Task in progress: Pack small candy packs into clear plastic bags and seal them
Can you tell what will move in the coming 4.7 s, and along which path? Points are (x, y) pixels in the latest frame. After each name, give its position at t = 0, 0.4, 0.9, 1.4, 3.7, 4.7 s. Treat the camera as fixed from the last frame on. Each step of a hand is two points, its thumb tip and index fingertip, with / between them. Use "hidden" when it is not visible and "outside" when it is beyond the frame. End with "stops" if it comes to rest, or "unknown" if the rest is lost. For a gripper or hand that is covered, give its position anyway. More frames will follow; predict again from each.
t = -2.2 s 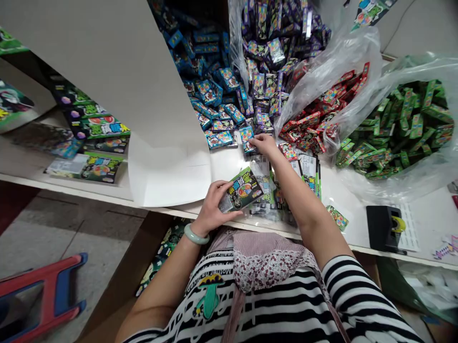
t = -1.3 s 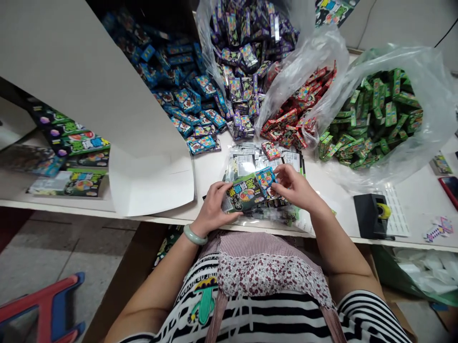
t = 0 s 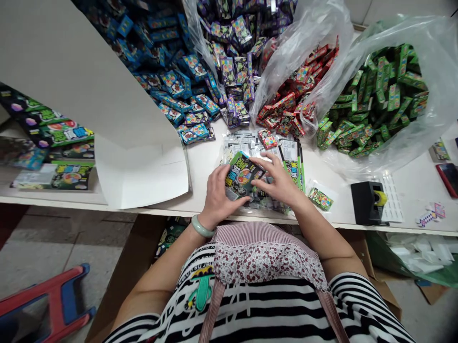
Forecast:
clear plastic bag with printed card: (241, 178) (247, 196) (245, 200) (242, 201) (257, 213) (242, 200)
left hand: (247, 196)/(230, 165) (240, 191)/(232, 170) (234, 179)/(234, 174) (241, 180)/(236, 184) unknown
right hand: (253, 181)/(248, 164) (261, 180)/(267, 171) (258, 179)/(258, 171) (245, 181)/(254, 181) (249, 173)/(255, 172) (244, 173)/(248, 173)

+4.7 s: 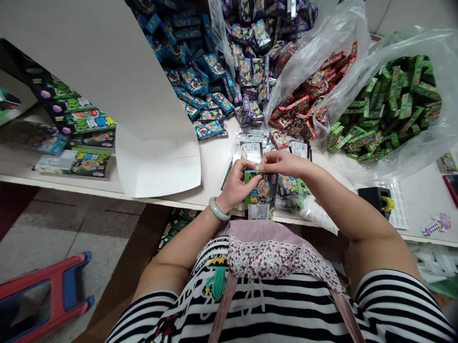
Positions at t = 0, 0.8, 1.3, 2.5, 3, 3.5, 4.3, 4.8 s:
clear plastic bag with printed card: (260, 194) (162, 150) (167, 151) stops
clear plastic bag with printed card: hidden hidden hidden (267, 172) (262, 166) (264, 167) (266, 194) (266, 199)
left hand: (262, 177)/(254, 168) (176, 158)/(179, 144) (265, 175)/(259, 167) (255, 172)/(260, 167) (247, 167)/(251, 159) (252, 177)/(253, 171) (258, 179)/(257, 158) (256, 175)/(256, 166)
right hand: (259, 170)/(262, 170) (283, 164)/(289, 152) (280, 164)/(286, 154) (271, 169)/(273, 169) (268, 157)/(264, 158) (272, 167)/(274, 166) (284, 180)/(288, 163) (280, 178)/(280, 172)

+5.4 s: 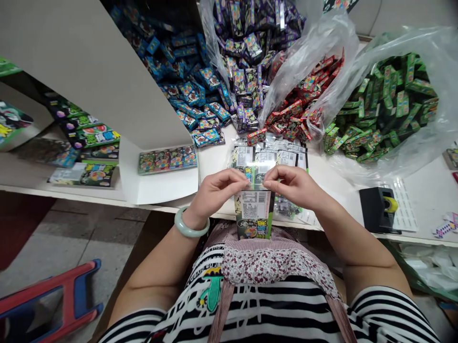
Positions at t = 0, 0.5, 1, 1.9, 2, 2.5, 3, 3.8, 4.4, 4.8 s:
clear plastic bag with printed card: (254, 207) (256, 210) (256, 206) (256, 206) (254, 207) (255, 206) (242, 168) (247, 175) stops
white sticker sheet: (329, 205) (329, 205) (329, 205) (329, 205) (329, 205) (329, 205) (329, 205) (329, 205) (349, 198) (353, 185)
left hand: (247, 184)/(245, 187) (247, 187)/(248, 184) (249, 184)/(245, 179) (251, 183)/(249, 183) (250, 183)/(248, 183) (256, 189)/(253, 176) (224, 169)/(217, 162) (311, 193)/(315, 187) (325, 180)/(322, 175) (324, 165)/(324, 163)
right hand: (261, 184)/(267, 186) (262, 188)/(262, 190) (320, 180)/(318, 180) (254, 179)/(261, 181) (253, 178)/(260, 180) (250, 182)/(252, 180) (335, 183)/(333, 181) (335, 201)/(341, 194) (353, 195)/(358, 191) (360, 180)/(362, 177)

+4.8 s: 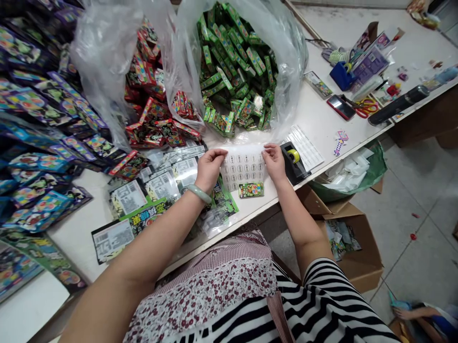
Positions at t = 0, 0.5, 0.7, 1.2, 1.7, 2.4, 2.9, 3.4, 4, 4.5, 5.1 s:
white sticker sheet: (245, 170) (239, 162) (233, 177) (232, 183) (232, 186) (229, 186) (225, 183) (221, 192) (224, 194) (225, 201) (226, 192)
left hand: (225, 158)/(225, 155) (220, 153)/(217, 155) (216, 155)/(212, 158) (216, 163)/(207, 167) (219, 169)/(212, 167) (221, 172)/(215, 172) (216, 172)/(210, 170) (213, 169)/(209, 170) (217, 172)/(212, 178) (218, 172)/(214, 179) (215, 178)/(210, 178)
right hand: (262, 153)/(265, 148) (258, 152)/(257, 152) (252, 154)/(255, 157) (249, 158)/(254, 165) (239, 169)/(247, 173) (237, 173)/(241, 175) (233, 172)/(239, 173) (231, 172)/(237, 174) (229, 175)/(236, 177) (229, 177)/(238, 180) (248, 171)/(248, 162)

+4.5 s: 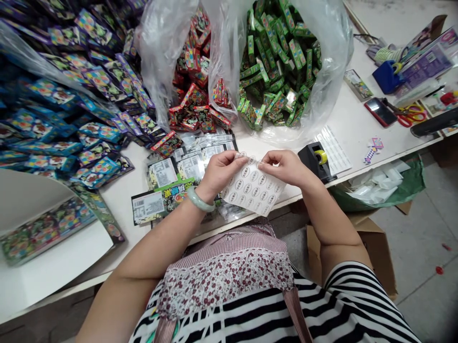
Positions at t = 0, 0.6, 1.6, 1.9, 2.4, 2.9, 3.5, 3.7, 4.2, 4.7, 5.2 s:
clear plastic bag with printed card: (165, 201) (165, 201) (165, 201) (165, 201) (165, 201) (165, 201) (165, 201) (165, 201) (180, 197) (166, 204) (175, 209)
white sticker sheet: (253, 188) (253, 180) (273, 184) (267, 183) stops
green candy pack: hidden hidden hidden hidden (267, 111) (217, 165) (180, 184) (183, 193) (211, 182) (198, 184) (205, 197)
left hand: (249, 160)/(243, 166) (243, 166)/(238, 165) (263, 175)/(263, 163) (249, 170)/(249, 156) (206, 178)/(208, 171) (199, 185)/(200, 177) (168, 192)/(174, 184) (171, 190)/(180, 189) (180, 218)/(168, 186) (175, 221)/(156, 187) (180, 226)/(164, 192)
right hand: (258, 166)/(264, 170) (275, 164)/(275, 156) (282, 188)/(279, 181) (278, 191)/(276, 182) (259, 116)/(260, 112) (222, 166)/(227, 162) (194, 196)/(187, 191) (202, 203)/(180, 183) (216, 196)/(202, 177) (203, 196)/(180, 176) (213, 208)/(191, 197)

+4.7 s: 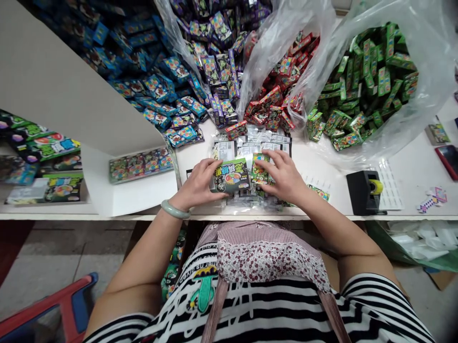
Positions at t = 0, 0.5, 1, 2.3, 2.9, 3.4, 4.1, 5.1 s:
clear plastic bag with printed card: (223, 177) (227, 184) (233, 183) (214, 177) (226, 179) (224, 178) (216, 174) (222, 170)
green candy pack: (262, 170) (259, 183) (258, 178) hidden hidden hidden hidden hidden
red candy pack: hidden hidden hidden (267, 159) (259, 168) (247, 173) hidden hidden
purple candy pack: hidden hidden hidden hidden hidden hidden (222, 113) (271, 150)
left hand: (228, 193)/(225, 160) (229, 199)/(229, 167) (233, 198)/(232, 167) (221, 192)/(210, 161) (228, 195)/(222, 162) (230, 196)/(221, 163) (219, 190)/(205, 160) (226, 188)/(215, 157)
right hand: (260, 181)/(253, 158) (262, 195)/(249, 178) (257, 194)/(248, 167) (268, 170)/(267, 155) (264, 182)/(253, 161) (245, 184)/(240, 169) (226, 105)/(231, 102) (265, 164)/(265, 141)

